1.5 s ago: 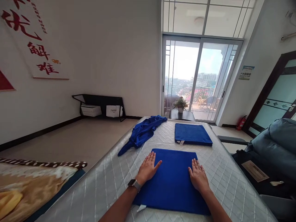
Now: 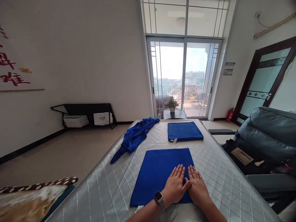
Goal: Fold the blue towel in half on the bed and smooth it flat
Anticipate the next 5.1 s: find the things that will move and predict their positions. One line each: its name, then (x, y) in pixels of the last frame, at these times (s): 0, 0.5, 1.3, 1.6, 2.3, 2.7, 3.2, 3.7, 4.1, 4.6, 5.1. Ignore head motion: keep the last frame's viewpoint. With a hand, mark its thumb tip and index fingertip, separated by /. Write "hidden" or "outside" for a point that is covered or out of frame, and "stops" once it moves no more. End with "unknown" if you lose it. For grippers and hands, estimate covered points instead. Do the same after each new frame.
left hand: (189, 183)/(186, 169) (155, 189)/(152, 173) (155, 190)/(152, 173) (154, 190)/(150, 174) (172, 200)/(171, 180) (147, 201)/(143, 182) (148, 200)/(143, 183) (169, 177)/(166, 165) (179, 167)/(175, 158) (155, 162)/(150, 155) (155, 161)/(150, 154)
right hand: (186, 179)/(188, 169) (185, 178)/(188, 168) (186, 190)/(190, 176) (185, 190)/(190, 177) (186, 191)/(190, 178) (186, 191)/(190, 177) (184, 165)/(187, 157) (184, 164)/(186, 156) (184, 164)/(186, 156) (184, 163)/(187, 155) (182, 155)/(184, 149)

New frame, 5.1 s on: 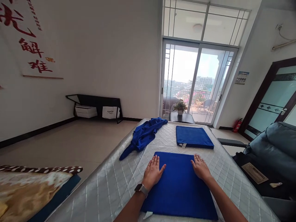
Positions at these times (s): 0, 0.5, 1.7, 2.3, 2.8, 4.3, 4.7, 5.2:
left hand: (165, 165)/(159, 157) (165, 166)/(159, 157) (169, 160)/(163, 153) (166, 160)/(160, 153) (166, 159)/(160, 153) (171, 170)/(166, 160) (164, 170)/(158, 160) (164, 169)/(158, 160)

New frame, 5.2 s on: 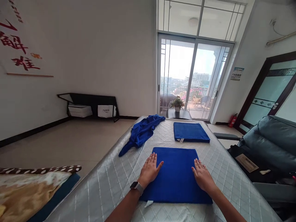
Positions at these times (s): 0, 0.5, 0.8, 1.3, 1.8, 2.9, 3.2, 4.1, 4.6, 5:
left hand: (162, 163)/(156, 154) (166, 164)/(160, 155) (196, 179)/(193, 166) (170, 175)/(165, 163) (161, 179)/(156, 165) (189, 193)/(187, 175) (158, 195)/(156, 176) (159, 191)/(151, 175) (196, 170)/(191, 160) (165, 162)/(160, 154)
right hand: (192, 170)/(194, 161) (191, 174)/(194, 165) (192, 175)/(194, 166) (192, 174)/(194, 165) (193, 175)/(195, 165) (193, 188)/(196, 176) (193, 188)/(196, 176) (190, 166)/(193, 158) stops

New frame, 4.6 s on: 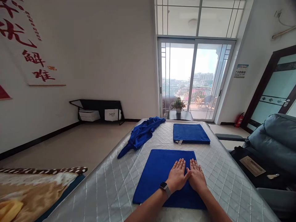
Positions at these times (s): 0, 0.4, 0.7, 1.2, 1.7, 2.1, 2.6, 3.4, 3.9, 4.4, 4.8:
left hand: (192, 172)/(189, 162) (162, 164)/(158, 156) (160, 164)/(155, 156) (160, 163)/(155, 156) (160, 164)/(155, 156) (162, 159)/(157, 152) (188, 159)/(185, 153) (162, 155)/(157, 149) (170, 152)/(163, 147) (184, 157)/(180, 151) (162, 155)/(158, 149)
right hand: (189, 171)/(190, 162) (188, 169)/(191, 161) (188, 169)/(191, 161) (186, 158)/(189, 152) stops

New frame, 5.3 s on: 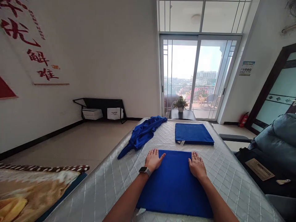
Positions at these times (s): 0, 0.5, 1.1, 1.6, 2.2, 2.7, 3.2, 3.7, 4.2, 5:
left hand: (165, 154)/(158, 149) (196, 161)/(193, 155) (162, 156)/(158, 150) (162, 156)/(157, 150) (162, 156)/(158, 150) (162, 156)/(158, 150) (167, 155)/(161, 149) (188, 172)/(185, 162) (160, 169)/(155, 159) (161, 167)/(155, 158)
right hand: (190, 160)/(192, 153) (192, 163)/(191, 154) (190, 160)/(192, 153) (190, 160)/(193, 153) (192, 166)/(195, 159) (191, 169)/(194, 161) (190, 170)/(193, 161) (191, 171)/(193, 161) (191, 170)/(194, 161) (191, 182)/(195, 171)

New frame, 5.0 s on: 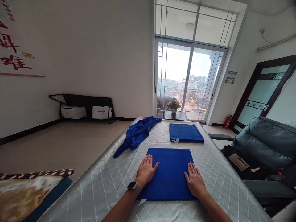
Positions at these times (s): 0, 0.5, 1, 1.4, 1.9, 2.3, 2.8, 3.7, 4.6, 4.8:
left hand: (158, 164)/(151, 156) (193, 178)/(190, 166) (156, 178)/(150, 166) (153, 181)/(148, 167) (194, 192)/(192, 174) (166, 192)/(166, 175) (155, 197)/(154, 179) (154, 196)/(152, 179) (162, 164)/(156, 156) (154, 163)/(149, 156)
right hand: (185, 174)/(188, 165) (188, 177)/(187, 166) (185, 174)/(188, 165) (187, 180)/(189, 170) (189, 190)/(190, 177) (187, 189)/(190, 176) (187, 189)/(190, 176) (185, 169)/(188, 161) (185, 169)/(188, 161) unknown

